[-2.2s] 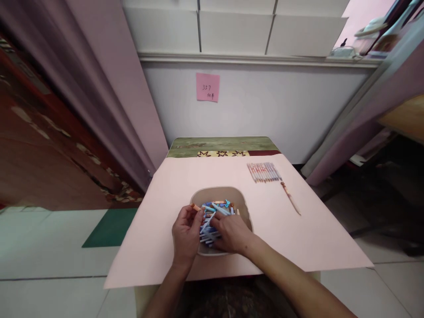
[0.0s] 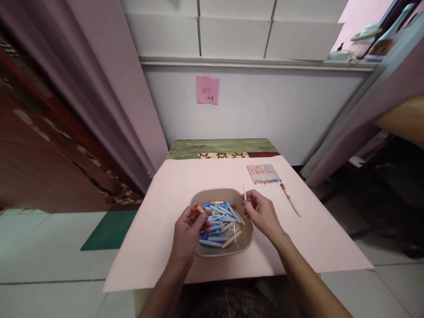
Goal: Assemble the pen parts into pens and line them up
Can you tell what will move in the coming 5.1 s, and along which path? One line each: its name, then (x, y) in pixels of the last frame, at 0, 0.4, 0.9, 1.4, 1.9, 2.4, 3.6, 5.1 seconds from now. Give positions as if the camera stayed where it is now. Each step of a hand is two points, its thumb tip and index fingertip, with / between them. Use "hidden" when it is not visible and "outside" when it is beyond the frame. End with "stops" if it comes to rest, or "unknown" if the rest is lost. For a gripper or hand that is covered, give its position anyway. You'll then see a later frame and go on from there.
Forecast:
peach pen barrel with orange-brown end: (201, 210) (201, 213) (217, 226) (212, 227) (216, 231) (217, 231) (211, 229) (211, 212)
slim white pen tube: (245, 194) (245, 208) (245, 229) (257, 199) (246, 206) (246, 208) (224, 218) hidden
left hand: (208, 212)/(206, 212) (209, 215)/(208, 213) (224, 226)/(227, 215) (224, 226)/(225, 223) (228, 228)/(231, 225) (228, 229)/(231, 227) (230, 226)/(229, 225) (213, 214)/(215, 206)
right hand: (244, 202)/(242, 202) (243, 218)/(239, 215) (234, 224)/(239, 229) (253, 201)/(249, 198) (245, 208)/(240, 207) (243, 211)/(238, 209) (224, 234)/(230, 227) (223, 220)/(221, 221)

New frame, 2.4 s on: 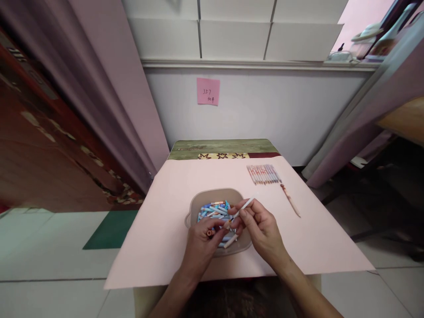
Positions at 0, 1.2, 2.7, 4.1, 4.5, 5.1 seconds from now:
peach pen barrel with orange-brown end: (216, 231) (210, 228) (210, 211) (195, 182) stops
slim white pen tube: (244, 208) (223, 218) hidden hidden hidden hidden
left hand: (227, 228)/(230, 226) (229, 226)/(228, 225) (211, 214)/(214, 206) (197, 186)/(198, 181) stops
right hand: (241, 211)/(237, 209) (223, 233)/(229, 227) (222, 220)/(220, 221) (221, 212)/(219, 204) (221, 225)/(214, 229) (216, 216)/(212, 204)

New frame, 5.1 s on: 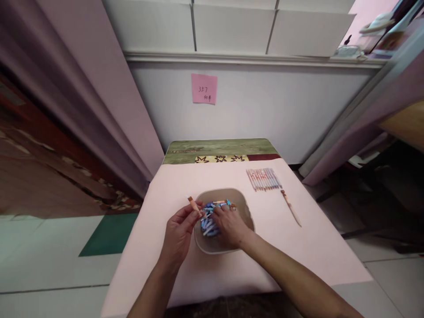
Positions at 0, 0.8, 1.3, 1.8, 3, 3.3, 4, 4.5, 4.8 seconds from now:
peach pen barrel with orange-brown end: (195, 206) (196, 206) (197, 206) (208, 204) (212, 213) (222, 213) (220, 218) (208, 206) (204, 208)
left hand: (197, 211)/(197, 205) (199, 211)/(199, 204) (200, 212)/(202, 208) (213, 209)/(214, 207) (221, 218)/(219, 220) (217, 214)/(219, 210) (227, 223)/(228, 221) (210, 210)/(215, 207) (205, 210)/(211, 208)
right hand: (218, 232)/(213, 218) (215, 228)/(215, 230) (210, 226)/(207, 223) (235, 207)/(235, 206) (225, 224)/(222, 220) (236, 215)/(235, 214) (230, 217)/(230, 214) (232, 213)/(229, 217) (232, 214)/(229, 211)

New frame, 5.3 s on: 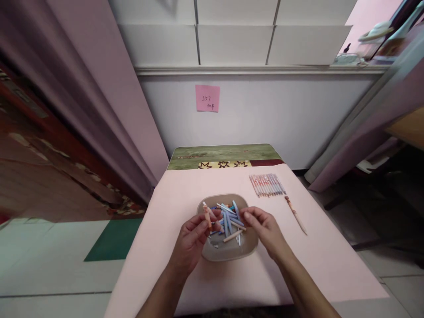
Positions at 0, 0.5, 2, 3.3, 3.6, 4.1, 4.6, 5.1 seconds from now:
peach pen barrel with orange-brown end: (207, 217) (208, 219) (202, 214) (202, 215) (204, 215) (215, 222) (219, 228) (217, 225)
left hand: (208, 222)/(213, 219) (209, 222)/(215, 221) (206, 221)/(207, 217) (207, 223)/(206, 218) (209, 225)/(208, 219) (220, 231)/(218, 229) (220, 233)/(223, 230) (217, 233)/(217, 229)
right hand: (245, 214)/(240, 215) (228, 230)/(226, 225) (247, 217)/(245, 220) (230, 232)/(224, 229) (228, 224)/(228, 225) (233, 218)/(232, 216) (225, 225)/(225, 229) (222, 222)/(225, 221)

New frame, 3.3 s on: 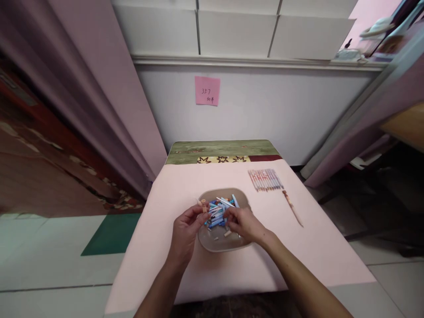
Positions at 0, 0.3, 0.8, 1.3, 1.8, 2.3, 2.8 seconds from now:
peach pen barrel with orange-brown end: (204, 207) (206, 207) (217, 214) (220, 220) (219, 217) (214, 215) (210, 213)
left hand: (209, 215)/(208, 210) (211, 216)/(210, 212) (222, 223)/(220, 221) (222, 224)/(224, 222) (219, 224)/(219, 221) (217, 223)/(216, 220) (213, 222)/(211, 219)
right hand: (230, 224)/(225, 221) (230, 216)/(229, 217) (235, 209)/(234, 208) (227, 216)/(227, 220) (225, 213)/(227, 212) (227, 215)/(227, 219) (218, 236)/(215, 236)

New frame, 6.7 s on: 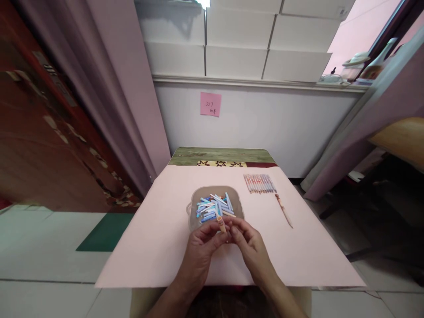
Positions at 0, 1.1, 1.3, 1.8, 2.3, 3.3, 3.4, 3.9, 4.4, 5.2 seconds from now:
peach pen barrel with orange-brown end: (222, 225) (232, 229) (234, 228) (220, 230) (213, 223) stops
left hand: (227, 234)/(229, 228) (210, 232)/(213, 225) (211, 235)/(215, 231) (211, 228)/(211, 224) (208, 220)/(208, 219) (213, 221)/(213, 219) (212, 221)/(212, 218) (213, 223)/(211, 217) (213, 223)/(210, 215) (217, 228)/(219, 229)
right hand: (233, 228)/(226, 219) (243, 234)/(238, 229) (247, 234)/(241, 229) (243, 238)/(237, 232) (236, 237)/(235, 233) (230, 239)/(227, 242) (229, 240)/(226, 239) (229, 239)/(225, 249) (228, 238)/(224, 251) (227, 240)/(220, 261)

